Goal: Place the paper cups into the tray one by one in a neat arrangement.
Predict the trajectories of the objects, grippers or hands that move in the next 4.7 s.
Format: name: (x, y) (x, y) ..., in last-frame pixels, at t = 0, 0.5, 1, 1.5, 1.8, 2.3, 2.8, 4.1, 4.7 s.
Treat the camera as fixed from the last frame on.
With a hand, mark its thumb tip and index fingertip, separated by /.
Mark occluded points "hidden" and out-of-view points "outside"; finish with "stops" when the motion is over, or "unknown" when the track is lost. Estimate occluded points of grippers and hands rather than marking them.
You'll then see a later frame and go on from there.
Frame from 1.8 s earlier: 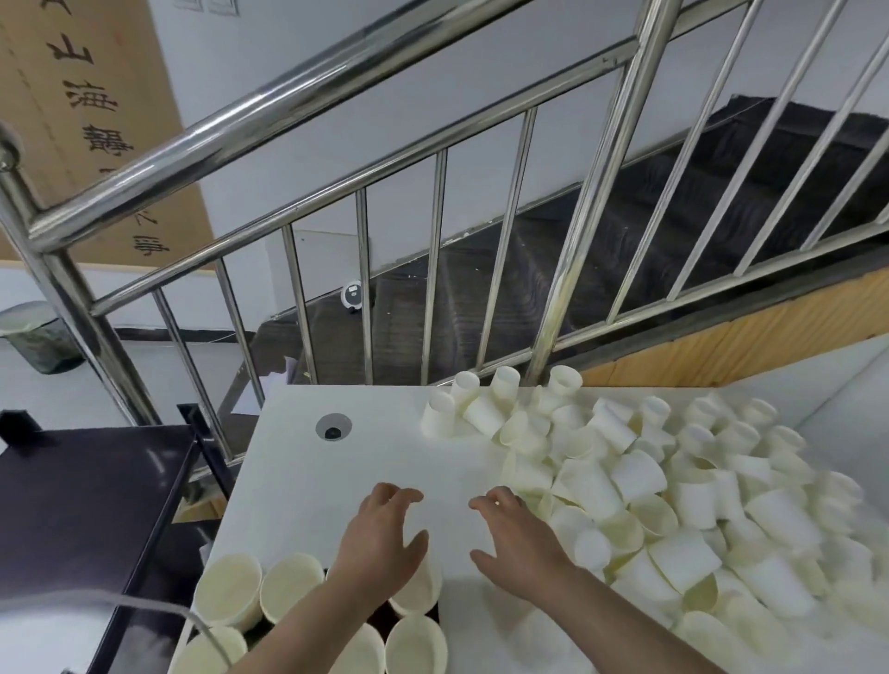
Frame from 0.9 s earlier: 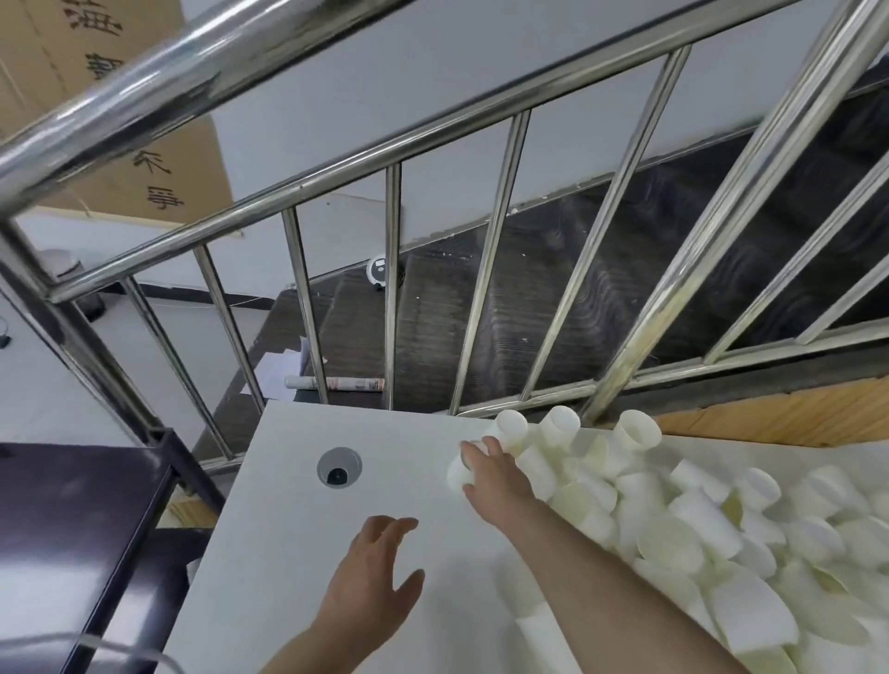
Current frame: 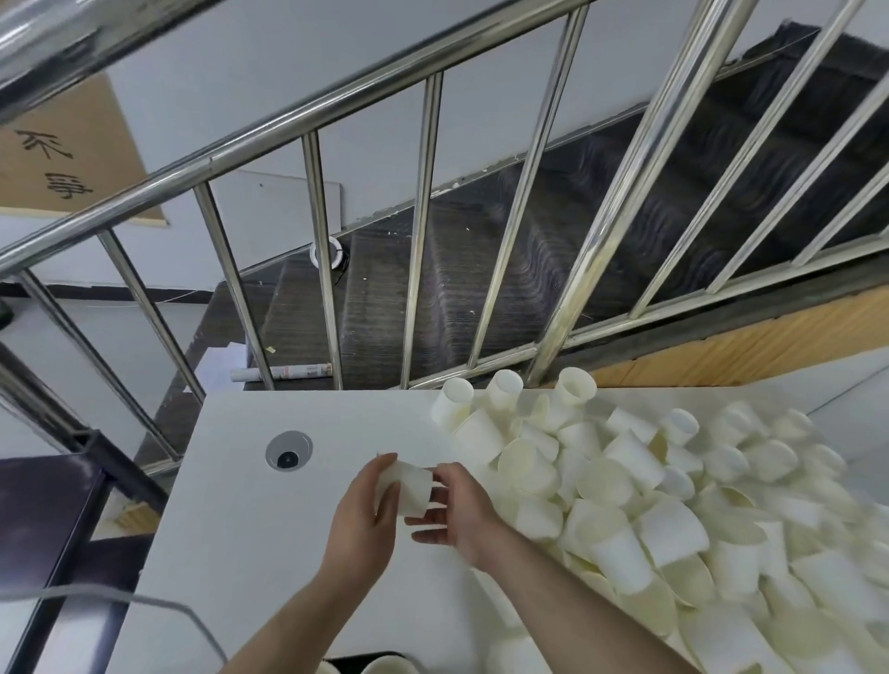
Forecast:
white paper cup: (406, 489) (401, 491) (394, 506) (398, 512) (399, 517) (405, 527) (353, 652) outside outside
white paper cup: (528, 470) (528, 470) (510, 465) (514, 466) (514, 464) (488, 497) outside outside outside
left hand: (389, 484)/(395, 452) (411, 488)/(381, 448) (405, 517)/(391, 453) (409, 528)/(396, 464) (407, 536)/(395, 469) (411, 570)/(404, 487) outside outside outside
right hand: (432, 471)/(411, 481) (437, 465)/(425, 474) (503, 479)/(506, 439) (505, 481)/(506, 440) (499, 476)/(507, 432) (482, 524)/(474, 455) outside/(445, 664) outside outside

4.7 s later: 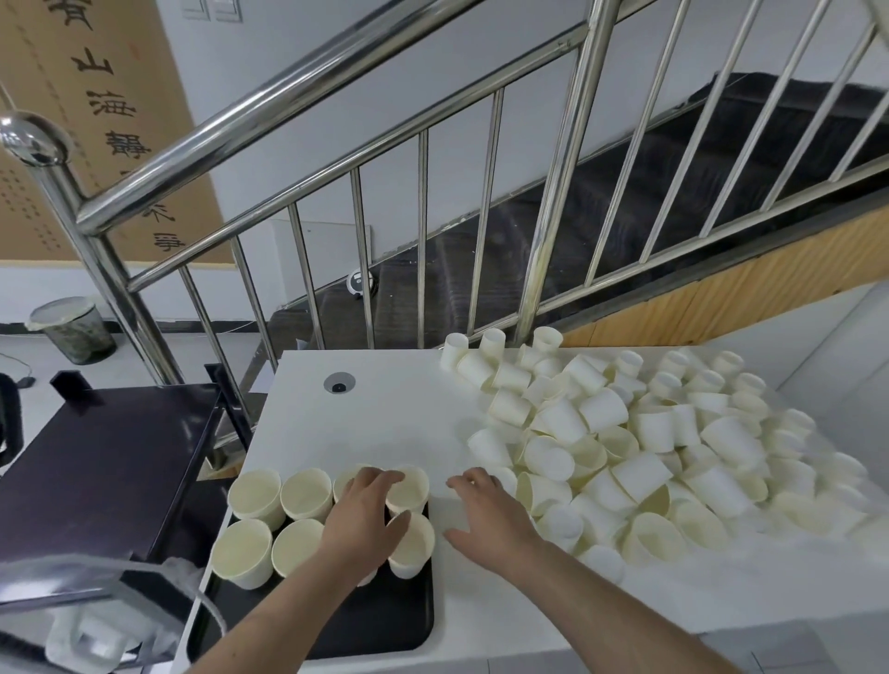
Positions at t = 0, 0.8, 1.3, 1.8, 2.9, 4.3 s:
white paper cup: (453, 350) (453, 350) (451, 350) (435, 360) (401, 400) (248, 523)
white paper cup: (475, 368) (475, 368) hidden hidden (454, 413) (351, 508)
left hand: (408, 505)/(402, 467) (418, 395)/(411, 371) (417, 389)/(410, 368) (416, 388)/(407, 369) (407, 391)/(390, 362) (266, 536)/(236, 476)
right hand: (449, 522)/(448, 475) (458, 407)/(463, 383) (454, 353)/(453, 331) (439, 346)/(435, 334) (459, 405)/(445, 390) (347, 533)/(335, 473)

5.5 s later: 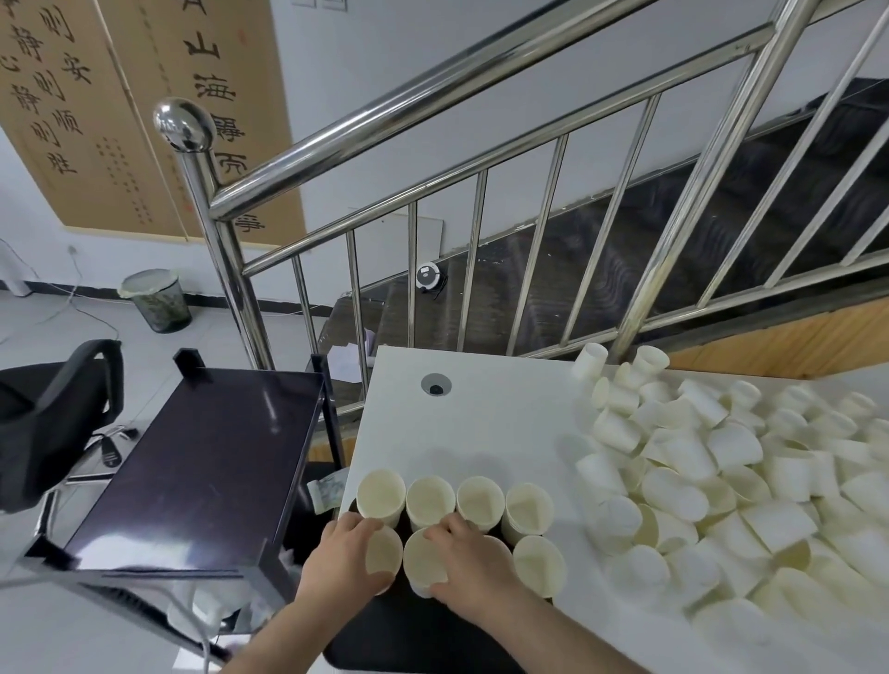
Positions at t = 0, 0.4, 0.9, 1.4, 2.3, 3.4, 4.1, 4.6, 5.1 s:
white paper cup: (381, 553) (372, 552) (361, 550) stops
white paper cup: (600, 474) (600, 474) (600, 474) (599, 479) (579, 450) (572, 462) (582, 463) (559, 475) (563, 462)
white paper cup: (674, 495) (674, 495) (674, 495) (674, 495) hidden (610, 442) (608, 446) (600, 469) (595, 468)
left hand: (395, 565)/(386, 510) (440, 529)/(429, 488) (585, 549)/(575, 506) (591, 467)/(580, 439) (620, 442)/(582, 419) (624, 474)/(582, 417) (612, 465)/(599, 413) (568, 479)/(567, 440) (572, 469)/(570, 425)
right hand: (432, 577)/(429, 526) (487, 553)/(472, 507) (626, 564)/(625, 510) (608, 485)/(612, 450) (587, 462)/(597, 404) (631, 427)/(622, 422) (626, 444)/(608, 430) (623, 469)/(604, 444) (600, 482)/(582, 442)

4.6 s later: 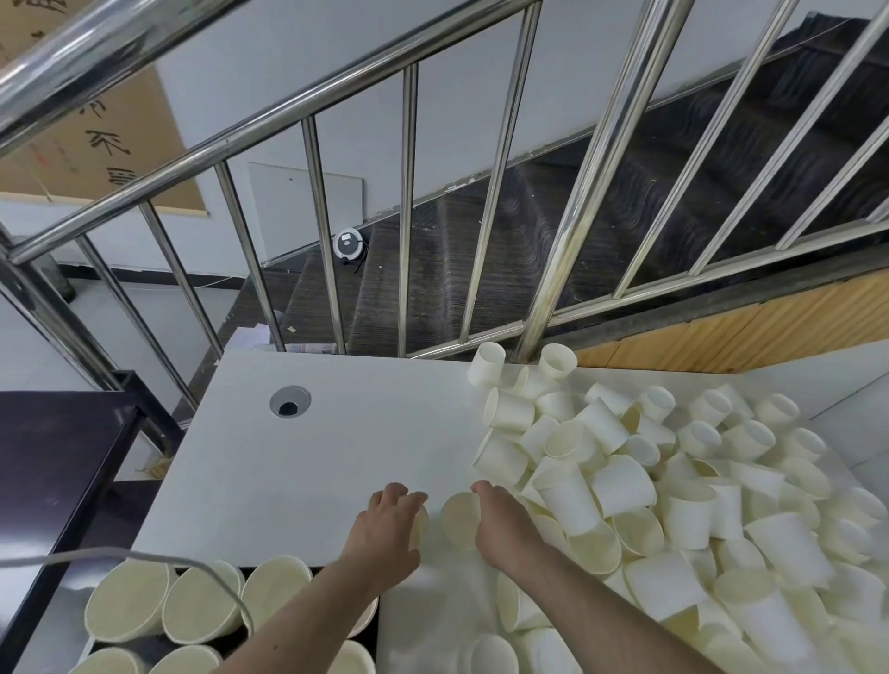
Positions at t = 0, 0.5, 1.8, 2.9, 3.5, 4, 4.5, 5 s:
white paper cup: (417, 525) (415, 515) outside hidden (263, 667) stops
white paper cup: (463, 520) (450, 525) outside stops
white paper cup: (567, 496) (567, 496) (567, 496) (567, 496) (567, 496) (567, 496) (553, 479) (547, 482)
left hand: (415, 542)/(425, 485) (414, 535)/(423, 471) outside/(258, 644) outside/(322, 624) (486, 656)/(482, 580) (515, 514)/(507, 463) (522, 509)/(508, 465) (575, 506)/(534, 444)
right hand: (488, 522)/(474, 484) (455, 544)/(443, 487) outside/(331, 639) outside/(374, 631) (555, 644)/(574, 572) (543, 506)/(565, 448) (546, 487)/(559, 435) (547, 516)/(567, 429)

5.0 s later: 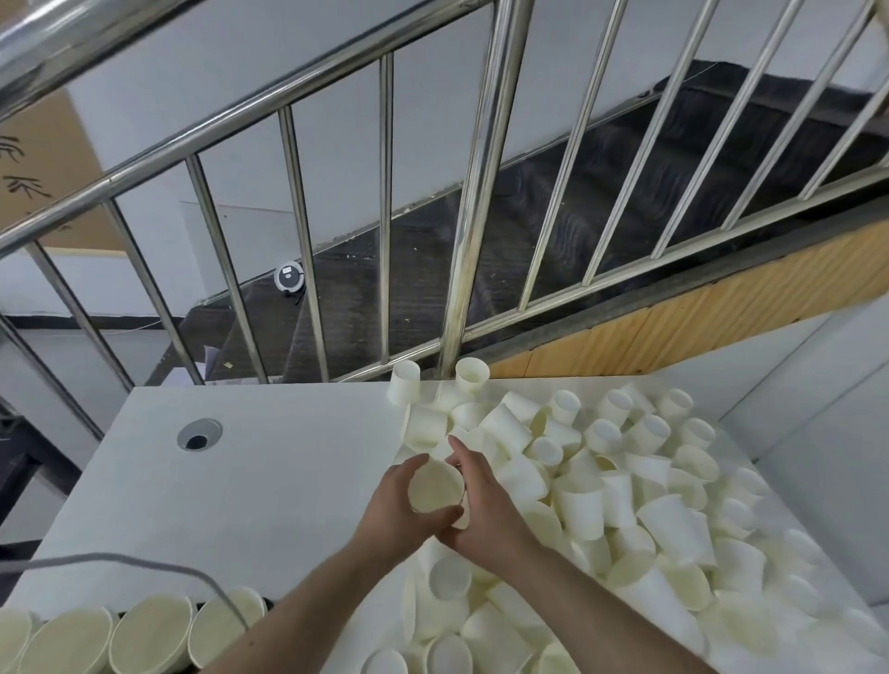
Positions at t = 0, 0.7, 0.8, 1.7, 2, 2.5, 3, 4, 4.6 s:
white paper cup: (436, 488) (418, 484) (415, 482) (408, 490) (370, 514) outside outside outside outside
white paper cup: (521, 481) (510, 488) (509, 487) (478, 478) (458, 507) (358, 665) outside outside outside
left hand: (456, 508)/(424, 452) (442, 497)/(403, 451) (438, 494)/(400, 450) (425, 515)/(404, 454) (394, 529)/(364, 471) outside/(207, 635) outside outside/(138, 672) outside/(228, 628)
right hand: (432, 521)/(450, 434) (507, 465)/(533, 461) (509, 464)/(528, 464) (458, 497)/(477, 436) (440, 527)/(451, 462) outside/(347, 587) outside/(189, 649) outside/(202, 662) outside/(273, 628)

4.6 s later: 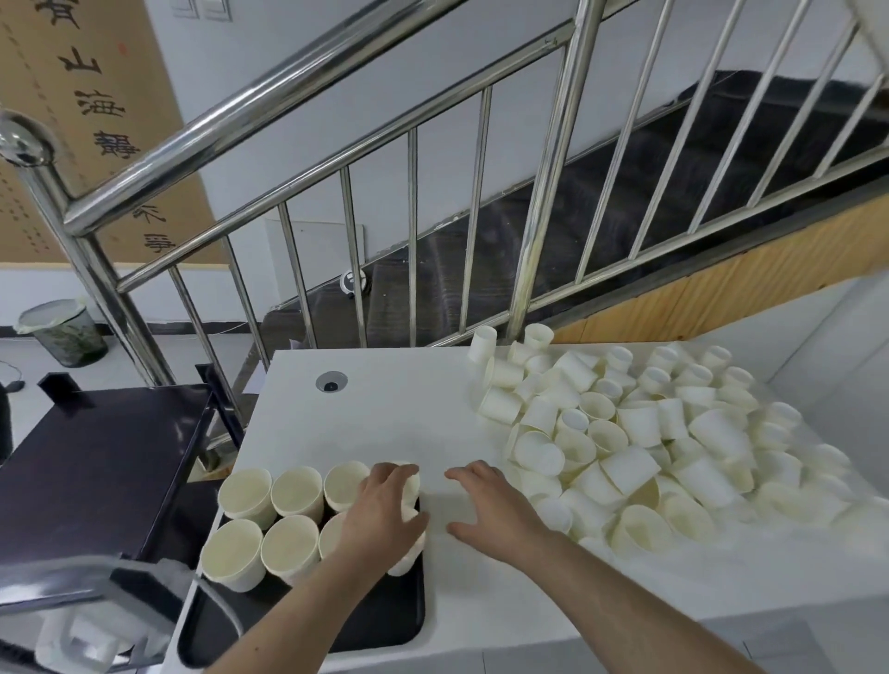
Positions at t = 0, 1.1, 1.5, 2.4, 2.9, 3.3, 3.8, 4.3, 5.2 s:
white paper cup: (540, 383) (540, 383) (537, 382) (535, 380) (503, 383) (505, 384) (517, 391) (485, 457) (233, 517)
white paper cup: (575, 371) (575, 371) (575, 371) (575, 371) (563, 376) (561, 374) (566, 380) (542, 445) (304, 507)
left hand: (426, 506)/(416, 461) (535, 405)/(522, 379) (518, 395)/(507, 374) (550, 383)/(522, 355) (519, 386)/(492, 357) (520, 389)/(494, 360) (533, 403)/(509, 364) (512, 468)/(474, 423) (249, 532)/(219, 476)
right hand: (445, 517)/(444, 464) (564, 413)/(565, 380) (554, 392)/(549, 375) (543, 392)/(540, 353) (552, 386)/(566, 351) (556, 384)/(564, 354) (553, 393)/(569, 353) (534, 468)/(539, 408) (296, 537)/(287, 472)

